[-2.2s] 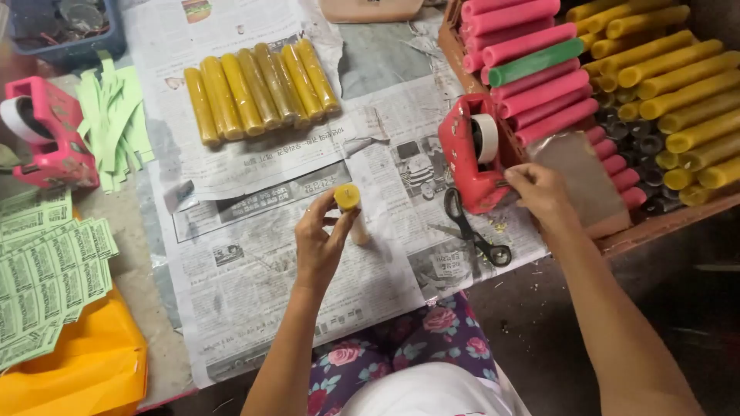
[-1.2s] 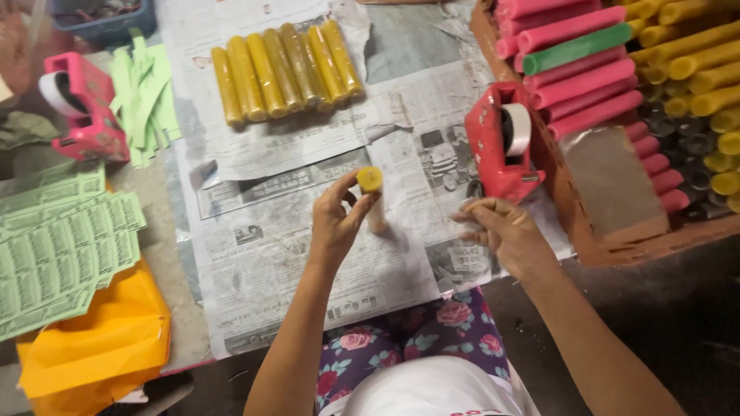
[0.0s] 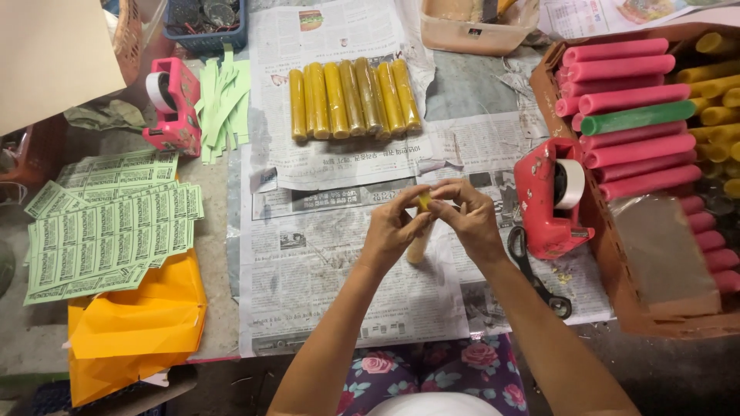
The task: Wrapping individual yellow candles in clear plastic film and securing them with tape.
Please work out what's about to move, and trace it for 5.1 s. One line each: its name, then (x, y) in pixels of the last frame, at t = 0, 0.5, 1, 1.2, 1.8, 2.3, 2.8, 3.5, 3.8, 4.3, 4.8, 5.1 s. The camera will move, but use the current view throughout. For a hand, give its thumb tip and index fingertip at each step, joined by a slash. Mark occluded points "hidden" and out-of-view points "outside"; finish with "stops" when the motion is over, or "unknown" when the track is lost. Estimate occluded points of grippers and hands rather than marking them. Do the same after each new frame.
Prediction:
yellow candle: (421, 225) (438, 236) (427, 246) (421, 237) (422, 227) (427, 232) (427, 229) (423, 225) (422, 223) (442, 232) (433, 238) (421, 217)
left hand: (430, 215)/(430, 188) (442, 249)/(430, 209) (431, 261)/(430, 228) (431, 250)/(419, 224) (437, 246)/(422, 211) (442, 249)/(423, 219) (446, 244)/(426, 214) (441, 228)/(425, 192) (437, 217)/(425, 192) (452, 249)/(445, 221) (441, 254)/(441, 219) (430, 251)/(418, 223)
right hand: (428, 201)/(429, 194) (427, 218)/(434, 198) (435, 218)/(424, 204) (427, 265)/(426, 238) (528, 215)/(526, 212) (579, 216)/(578, 214) (565, 256)/(566, 260) (452, 201)/(430, 205) (449, 194)/(428, 198) (433, 216)/(440, 193) (425, 214)/(411, 204) (431, 239)/(427, 217)

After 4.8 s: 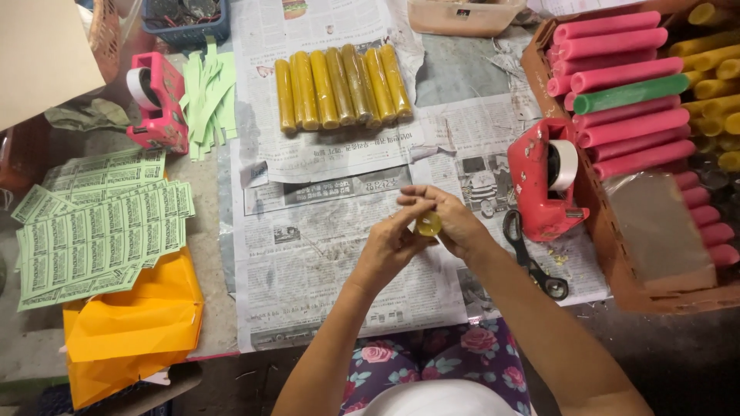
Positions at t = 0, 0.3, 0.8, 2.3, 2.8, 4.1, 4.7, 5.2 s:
yellow candle: (428, 224) (415, 204) (407, 132) (375, 84) stops
yellow candle: hidden hidden hidden outside outside (412, 263) (373, 266) (377, 267)
clear plastic film sheet: hidden hidden hidden hidden hidden (668, 213) (648, 218) (653, 222)
left hand: (436, 240)/(435, 204) (425, 238)/(413, 210) (420, 215)/(397, 183) (409, 266)/(409, 249) (411, 262)/(412, 251) (411, 286)/(404, 253) (377, 291)/(369, 261) (380, 291)/(371, 259)
right hand: (418, 200)/(404, 191) (426, 225)/(421, 203) (399, 159)/(407, 144) outside outside (632, 232)/(638, 215) (683, 239)/(686, 223) (718, 211)/(698, 215)

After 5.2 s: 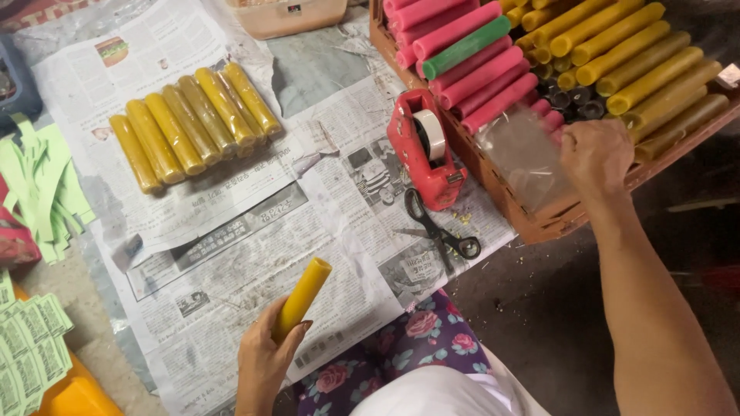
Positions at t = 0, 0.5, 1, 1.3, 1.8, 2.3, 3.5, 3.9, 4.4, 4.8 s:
yellow candle: (299, 299) (289, 297) (250, 324) (304, 287) (360, 212) (320, 231) (306, 277) stops
clear plastic film sheet: (532, 156) (501, 113) (331, 285) (313, 307) (331, 297) (328, 297) (323, 298) (327, 295) (326, 296) (321, 293)
left hand: (307, 326)/(289, 295) (297, 324)/(275, 296) (261, 351)/(234, 324) (315, 296)/(306, 277) (367, 336)/(332, 298) (313, 279)/(314, 277) (304, 291)/(310, 300) (304, 287)/(308, 298) (305, 285)/(309, 293) (303, 274)/(305, 282)
right hand: (576, 130)/(563, 138) (530, 127)/(527, 133) (328, 270)/(327, 260) (303, 301)/(283, 279) (368, 234)/(364, 202) (333, 252)/(324, 221) (317, 276)/(312, 262) (315, 273)/(308, 263) (312, 274)/(309, 263) (309, 274)/(308, 263)

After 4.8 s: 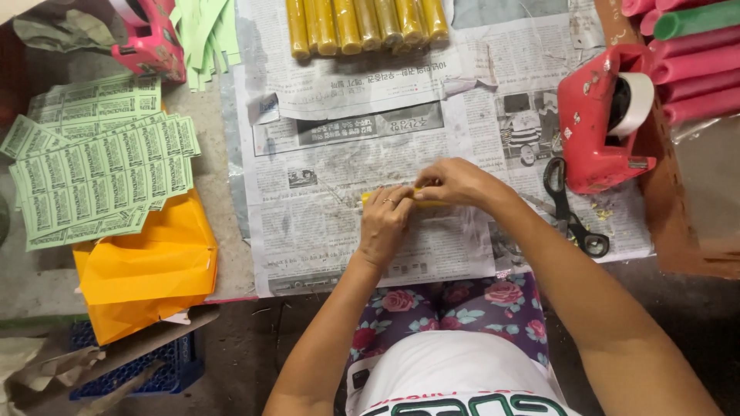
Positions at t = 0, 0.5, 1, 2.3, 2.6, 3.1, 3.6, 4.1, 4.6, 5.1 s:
clear plastic film sheet: (424, 224) (429, 212) (426, 207) (428, 201) (428, 200) (425, 192) (421, 191) (420, 191) (403, 197) (408, 197)
left hand: (414, 199)/(412, 207) (410, 205)/(409, 190) (415, 205)/(414, 190) (411, 203)/(413, 192) (410, 202)/(413, 192) (410, 193)/(413, 184) (407, 193)/(414, 183) (407, 192)/(413, 183) (381, 198)/(385, 189) (409, 174)/(403, 152)
right hand: (417, 201)/(416, 191) (456, 206)/(455, 183) (458, 201)/(454, 181) (638, 187)/(639, 187) (608, 193)/(603, 194) (440, 207)/(436, 198) (424, 197)/(424, 188) (420, 206)/(415, 199) (421, 207)/(418, 184) (421, 208)/(421, 188)

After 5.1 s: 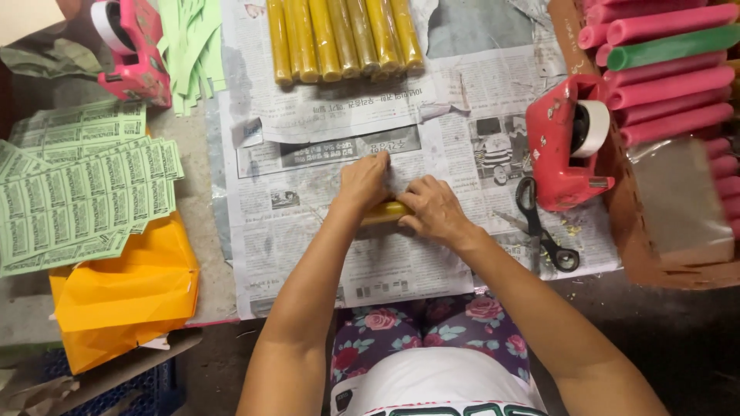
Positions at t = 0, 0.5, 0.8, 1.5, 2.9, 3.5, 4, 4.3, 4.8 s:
yellow candle: (390, 211) (389, 211) (392, 210) (409, 210) (407, 192) (411, 192) (407, 190) (406, 198) (405, 197)
clear plastic film sheet: (390, 213) (389, 212) (392, 210) (409, 210) (407, 192) (411, 192) (407, 190) (406, 198) (405, 197)
left hand: (390, 191)/(384, 169) (391, 194)/(391, 191) (391, 212)/(396, 185) (404, 224)/(406, 187) (380, 204)/(398, 188) (389, 209)/(399, 194) (389, 205)/(398, 193) (390, 219)/(402, 208) (387, 216)/(397, 204)
right hand: (401, 223)/(401, 203) (401, 221)/(403, 206) (400, 220)/(405, 206) (421, 223)/(421, 205) (629, 174)/(626, 171) (610, 198)/(611, 195) (510, 212)/(503, 215) (412, 195)/(416, 205) (407, 201)/(420, 211)

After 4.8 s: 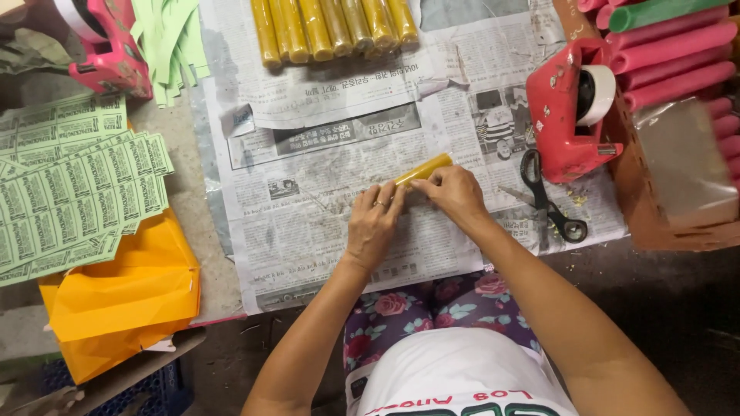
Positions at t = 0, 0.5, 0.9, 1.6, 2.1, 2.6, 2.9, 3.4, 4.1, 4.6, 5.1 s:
yellow candle: (412, 178) (410, 174) (409, 180) (427, 155) (433, 150) (432, 152) (432, 148) (432, 143) (431, 144) (446, 147) (447, 162)
clear plastic film sheet: (412, 178) (410, 174) (409, 180) (427, 155) (433, 150) (432, 152) (432, 148) (432, 143) (431, 144) (446, 147) (447, 162)
left hand: (395, 199)/(404, 186) (388, 204)/(405, 175) (419, 183)/(412, 169) (440, 170)/(431, 123) (451, 162)/(434, 124) (449, 160)/(430, 122) (447, 152)/(421, 113) (441, 135)/(426, 100) (444, 132)/(434, 97) (456, 158)/(449, 114) (457, 179)/(454, 140)
right hand: (413, 182)/(427, 192) (419, 189)/(426, 185) (427, 180)/(425, 179) (428, 163)/(427, 141) (621, 130)/(619, 130) (616, 167)/(616, 165) (569, 180)/(567, 182) (470, 114)/(444, 118) (447, 118)/(440, 106) (440, 131)/(446, 101) (442, 136)/(438, 117)

